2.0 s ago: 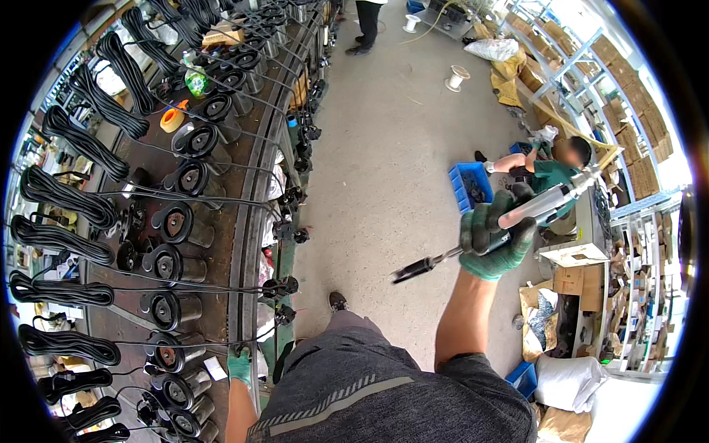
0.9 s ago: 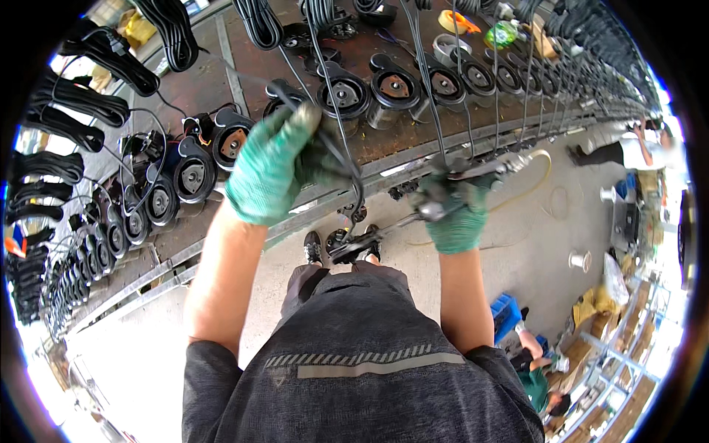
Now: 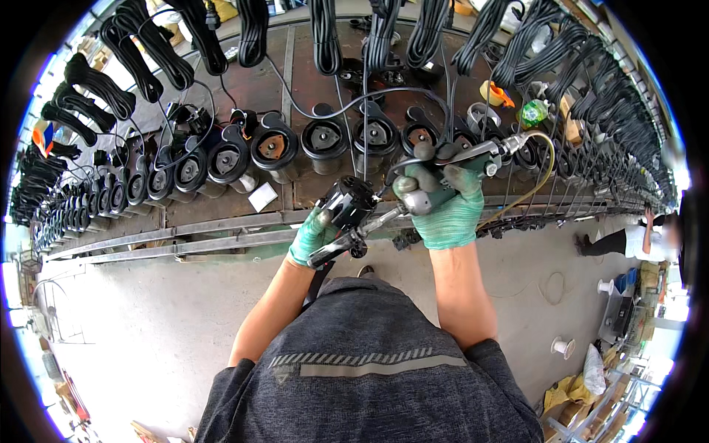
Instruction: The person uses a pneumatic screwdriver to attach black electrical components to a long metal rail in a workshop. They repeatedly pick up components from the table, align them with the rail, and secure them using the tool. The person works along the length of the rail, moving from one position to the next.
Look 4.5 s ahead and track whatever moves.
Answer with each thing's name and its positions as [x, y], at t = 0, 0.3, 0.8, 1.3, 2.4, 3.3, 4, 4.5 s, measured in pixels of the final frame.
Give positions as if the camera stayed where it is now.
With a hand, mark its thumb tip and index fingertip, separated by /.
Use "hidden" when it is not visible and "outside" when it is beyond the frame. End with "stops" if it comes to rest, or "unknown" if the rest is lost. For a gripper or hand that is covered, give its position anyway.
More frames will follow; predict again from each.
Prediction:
pneumatic screwdriver: [434, 195] [448, 189] [467, 190] [459, 197] [463, 217] [462, 196] [449, 204] [489, 195]
black pump cap with power cord: [347, 203] [276, 195] [288, 221] [282, 229] [300, 252] [288, 236] [288, 204] [204, 154]
left hand: [329, 210]/[353, 186] [265, 200]/[252, 182] [289, 265]/[245, 186] [292, 286]/[236, 205] [308, 312]/[259, 243] [297, 299]/[244, 226] [298, 232]/[261, 186] [174, 164]/[193, 138]
right hand: [456, 176]/[453, 154] [467, 167]/[462, 152] [497, 165]/[491, 158] [488, 171]/[476, 162] [485, 186]/[479, 188] [485, 161]/[475, 167] [473, 188]/[479, 166] [532, 195]/[521, 180]

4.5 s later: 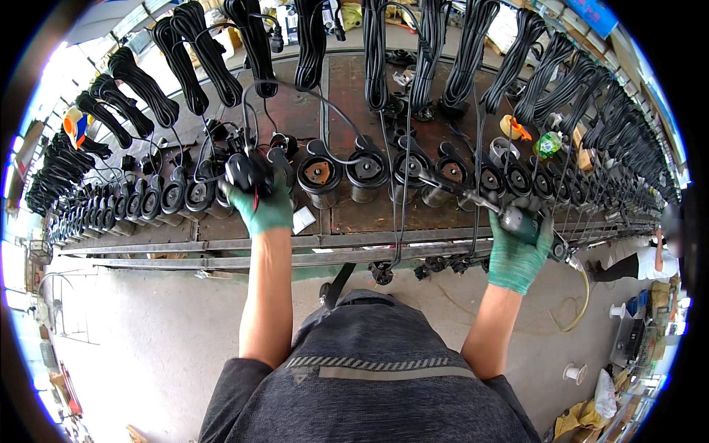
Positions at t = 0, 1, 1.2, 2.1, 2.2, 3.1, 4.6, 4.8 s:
pneumatic screwdriver: [517, 220] [537, 281] [533, 279] [443, 254] [425, 250] [420, 237] [480, 233] [483, 228]
black pump cap with power cord: [249, 172] [282, 145] stops
black pump cap with power cord: [379, 271] [379, 271] [386, 265] [438, 259] [432, 229] [326, 222] [322, 247] [327, 245]
left hand: [226, 176]/[246, 154] [397, 242]/[399, 239] [383, 250]/[384, 246] [403, 122]/[401, 138] [429, 105]/[422, 116] [335, 229]/[347, 193] [342, 298]/[304, 206] [346, 295]/[311, 206]
right hand: [552, 219]/[543, 207] [560, 278]/[557, 271] [554, 272]/[551, 265] [457, 245]/[441, 225] [437, 245]/[421, 226] [451, 211]/[435, 185] [507, 209]/[498, 206] [510, 203]/[504, 204]

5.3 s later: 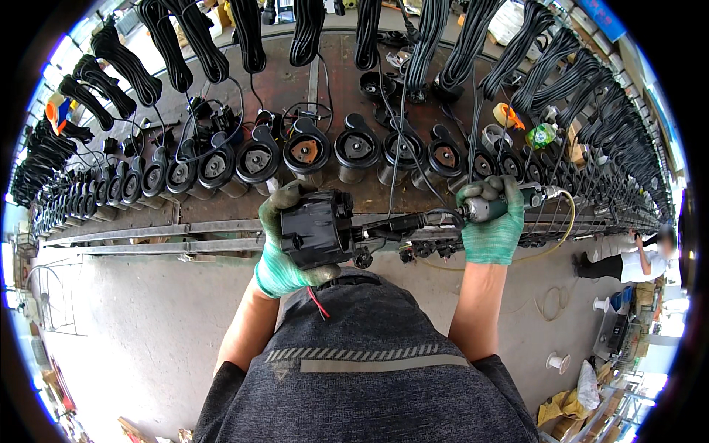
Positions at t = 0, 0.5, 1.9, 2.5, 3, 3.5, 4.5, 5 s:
pneumatic screwdriver: [485, 208] [487, 204] [536, 291] [494, 257] [462, 247] [492, 233] [498, 211] [500, 211]
black pump cap with power cord: [316, 229] [325, 236] [327, 117] stops
black pump cap with power cord: [362, 259] [362, 259] [362, 259] [405, 260] [442, 229] [423, 244] [316, 228] [336, 237]
left hand: [347, 278]/[301, 194] [353, 271]/[327, 224] [370, 175]/[369, 168] [411, 213]/[405, 229] [431, 158]/[428, 148] [374, 234]/[397, 208] [322, 257]/[277, 180] [340, 266]/[317, 185]
right hand: [512, 180]/[507, 180] [513, 175]/[508, 169] [561, 291]/[558, 284] [501, 255]/[501, 236] [462, 249]/[455, 228] [515, 220]/[514, 197] [524, 194]/[518, 176] [531, 195]/[528, 182]

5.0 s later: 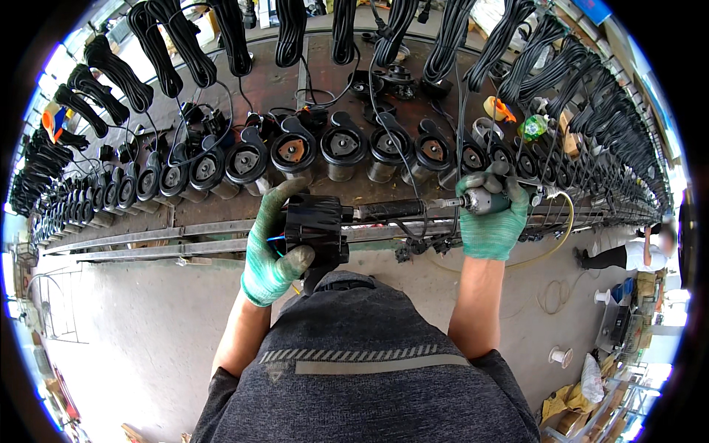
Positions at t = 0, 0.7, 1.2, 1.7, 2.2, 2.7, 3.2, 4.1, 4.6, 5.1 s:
pneumatic screwdriver: [485, 200] [478, 215] [485, 208] [485, 203] [492, 197] [521, 207] [543, 284] [533, 314] [534, 307] [484, 274]
black pump cap with power cord: [314, 229] [326, 243] [329, 237] [323, 238] [314, 228] [284, 191] [329, 95] [368, 87] stops
black pump cap with power cord: hidden hidden hidden hidden [410, 250] [410, 250] [410, 250] [410, 250] [422, 260] [422, 272]
left hand: [316, 258]/[297, 181] [343, 286]/[325, 221] [349, 280]/[324, 218] [342, 274]/[334, 238] [318, 268]/[344, 216] [256, 178]/[296, 155] [345, 88]/[330, 88] [462, 172]/[460, 172] [516, 212]/[505, 232] [594, 73]/[603, 97]
right hand: [516, 182]/[512, 169] [507, 195]/[497, 195] [515, 182]/[506, 183] [512, 172]/[501, 167] [520, 172]/[510, 165] [559, 204]/[545, 191] [567, 285]/[560, 277] [551, 310]/[550, 305] [550, 301]/[550, 291] [477, 267]/[481, 253]

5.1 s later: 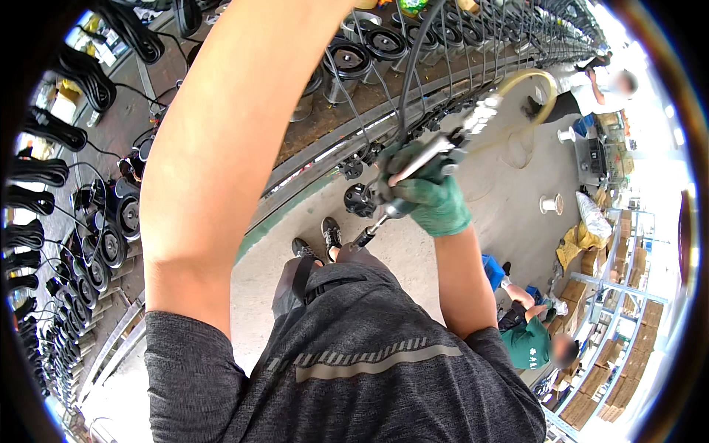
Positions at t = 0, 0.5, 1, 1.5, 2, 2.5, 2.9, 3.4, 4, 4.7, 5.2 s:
pneumatic screwdriver: [412, 190] [502, 146] [486, 74] [497, 86] [499, 94] [480, 95] [474, 110] [474, 104] [484, 108] [465, 96] [477, 89]
black pump cap with power cord: [361, 199] [342, 171] [291, 183] [302, 204] [303, 203] [310, 206] [299, 213] [308, 218] [308, 212] [321, 213] [337, 217]
right hand: [397, 189]/[397, 166] [563, 107]/[538, 75] [505, 51]/[494, 32] [525, 76]/[524, 49] [533, 87]/[533, 61] [502, 73]/[495, 59] [495, 87]/[490, 76] [483, 77]/[473, 75] [505, 76]/[498, 77] [478, 64]/[473, 69] [488, 55]/[479, 55]

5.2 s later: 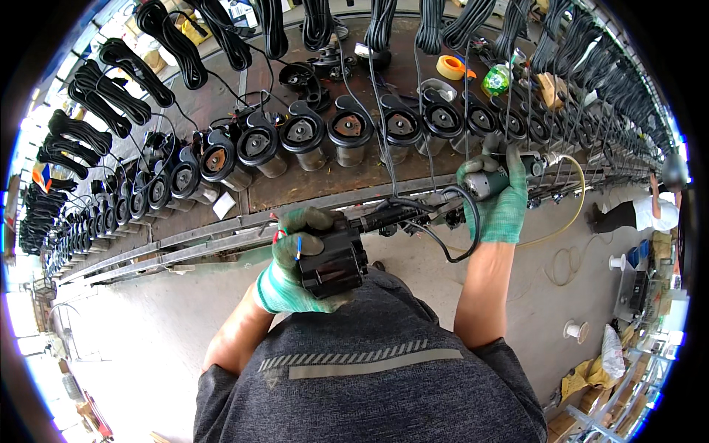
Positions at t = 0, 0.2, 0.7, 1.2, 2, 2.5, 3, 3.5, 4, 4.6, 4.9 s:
pneumatic screwdriver: [487, 184] [488, 183] [501, 175] [541, 194] [556, 258] [561, 260] [564, 259] [564, 265] [541, 232] [512, 214] [517, 198]
black pump cap with power cord: [330, 259] [326, 254] [303, 194] [223, 137] [309, 88] [315, 86] [307, 89] [321, 82] stops
black pump cap with power cord: [386, 227] [386, 227] [386, 227] [386, 227] [386, 227] [386, 227] [386, 227] [386, 227] [400, 227] [443, 190] [436, 212]
left hand: [350, 299]/[318, 240] [348, 295]/[321, 225] [292, 202]/[310, 155] [198, 139]/[223, 111] [345, 184]/[340, 181] [286, 61]/[296, 56] [292, 70]/[292, 67] [319, 125]/[318, 118] [423, 203]/[420, 213] [433, 138]/[433, 137] [417, 186]/[445, 178]
right hand: [508, 149]/[500, 147] [509, 147]/[497, 146] [531, 159]/[518, 151] [566, 191]/[557, 181] [580, 256]/[574, 251] [585, 257]/[579, 251] [589, 257]/[583, 252] [586, 260]/[580, 253] [554, 221]/[549, 208] [516, 207]/[505, 188] [540, 179]/[531, 163]

